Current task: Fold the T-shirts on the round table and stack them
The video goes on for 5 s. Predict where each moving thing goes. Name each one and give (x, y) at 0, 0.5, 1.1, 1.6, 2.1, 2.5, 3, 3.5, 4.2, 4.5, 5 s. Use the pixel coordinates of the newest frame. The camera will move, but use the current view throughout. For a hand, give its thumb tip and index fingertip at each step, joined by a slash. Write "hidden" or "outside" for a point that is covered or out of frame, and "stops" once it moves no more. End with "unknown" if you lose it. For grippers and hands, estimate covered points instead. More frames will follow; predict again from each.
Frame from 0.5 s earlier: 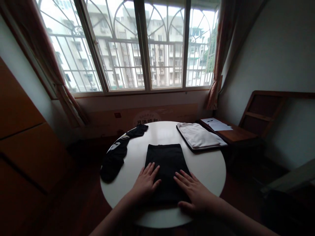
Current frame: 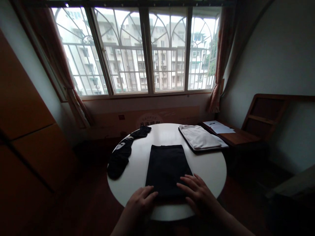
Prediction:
plain black T-shirt: (168, 170) (170, 169) (165, 178) (168, 187) (177, 180) (196, 145) (196, 109) (198, 131) stops
left hand: (149, 205)/(158, 194) (150, 195)/(158, 191) (142, 217)/(151, 211) (143, 217)/(150, 209) (158, 187)/(161, 179) (181, 108)/(177, 111) (190, 103)/(188, 104) (196, 142)/(199, 141) (183, 158)/(184, 148) (164, 151)/(163, 146) (156, 153)/(161, 148)
right hand: (190, 199)/(176, 186) (168, 203)/(162, 181) (195, 204)/(185, 197) (199, 208)/(189, 202) (220, 181)/(209, 178) (219, 105)/(215, 107) (213, 98)/(212, 98) (221, 140)/(216, 139) (203, 131)/(197, 127) (174, 133)/(172, 128) (170, 145)/(166, 139)

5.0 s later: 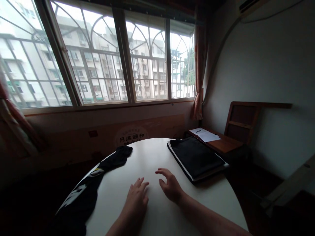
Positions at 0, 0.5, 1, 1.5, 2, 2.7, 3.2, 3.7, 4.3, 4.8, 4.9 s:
black T-shirt with white and yellow print: (90, 185) (90, 185) (90, 185) (90, 185) (90, 185) (90, 185) (90, 185) (90, 185) (92, 198) (164, 209) (163, 209)
left hand: (141, 199)/(148, 185) (140, 196)/(143, 182) (141, 195)/(144, 182) (142, 194)/(144, 182) (140, 194)/(143, 182) (140, 193)/(143, 183) (140, 193)/(143, 184) (140, 193)/(143, 184) (87, 200)/(91, 198) (153, 216)/(158, 212) (144, 192)/(144, 191)
right hand: (161, 182)/(155, 173) (159, 184)/(152, 181) (162, 186)/(154, 185) (162, 186)/(154, 183) (162, 186)/(155, 178) (158, 183)/(155, 176) (159, 179)/(154, 176) (159, 179)/(155, 176) (158, 183)/(155, 179) (162, 181)/(158, 175) (166, 179)/(161, 172)

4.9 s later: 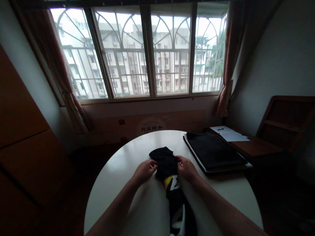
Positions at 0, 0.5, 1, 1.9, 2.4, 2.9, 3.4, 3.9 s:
black T-shirt with white and yellow print: (174, 188) (166, 182) (157, 181) (160, 183) (166, 175) (165, 184) (166, 187) (168, 185)
left hand: (159, 167)/(159, 168) (154, 162)/(153, 161) (145, 158)/(145, 154) (160, 175)/(163, 173) (170, 199)/(176, 195) (155, 160)/(159, 162) (158, 161)/(161, 158) (172, 150)/(174, 148)
right hand: (178, 163)/(174, 157) (178, 157)/(178, 158) (170, 172)/(172, 153) (177, 172)/(171, 170) (181, 163)/(178, 165) (185, 177)/(183, 176) (183, 173)/(176, 171) (181, 171)/(175, 168)

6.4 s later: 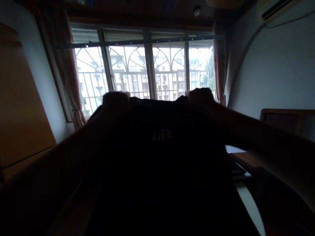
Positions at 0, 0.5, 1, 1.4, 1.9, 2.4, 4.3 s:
black T-shirt with white and yellow print: (162, 174) (165, 196) stops
right hand: (181, 103)/(188, 102) (172, 153)/(175, 151) (167, 149)/(164, 147) (163, 156)/(163, 154) (162, 155)/(163, 152) (162, 153)/(162, 150) outside

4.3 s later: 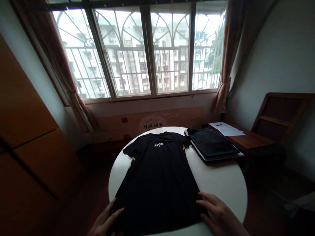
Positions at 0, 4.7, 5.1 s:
left hand: (110, 233)/(124, 207) (123, 149)/(120, 144) (123, 147)/(122, 149)

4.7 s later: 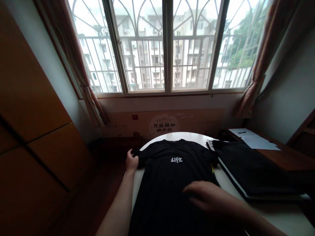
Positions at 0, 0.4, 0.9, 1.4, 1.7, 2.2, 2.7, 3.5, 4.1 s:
black T-shirt with white and yellow print: (175, 187) (168, 185) (182, 180) (182, 181) (182, 180) (181, 180) (181, 178) (182, 179) (183, 176)
left hand: (135, 157)/(132, 150) (135, 155)/(134, 157) (134, 160)/(133, 159) (133, 157)/(132, 154) (131, 161)/(130, 159) (140, 153)/(138, 153) (137, 154)/(135, 154) (138, 153)/(136, 157) (154, 139)/(154, 140)

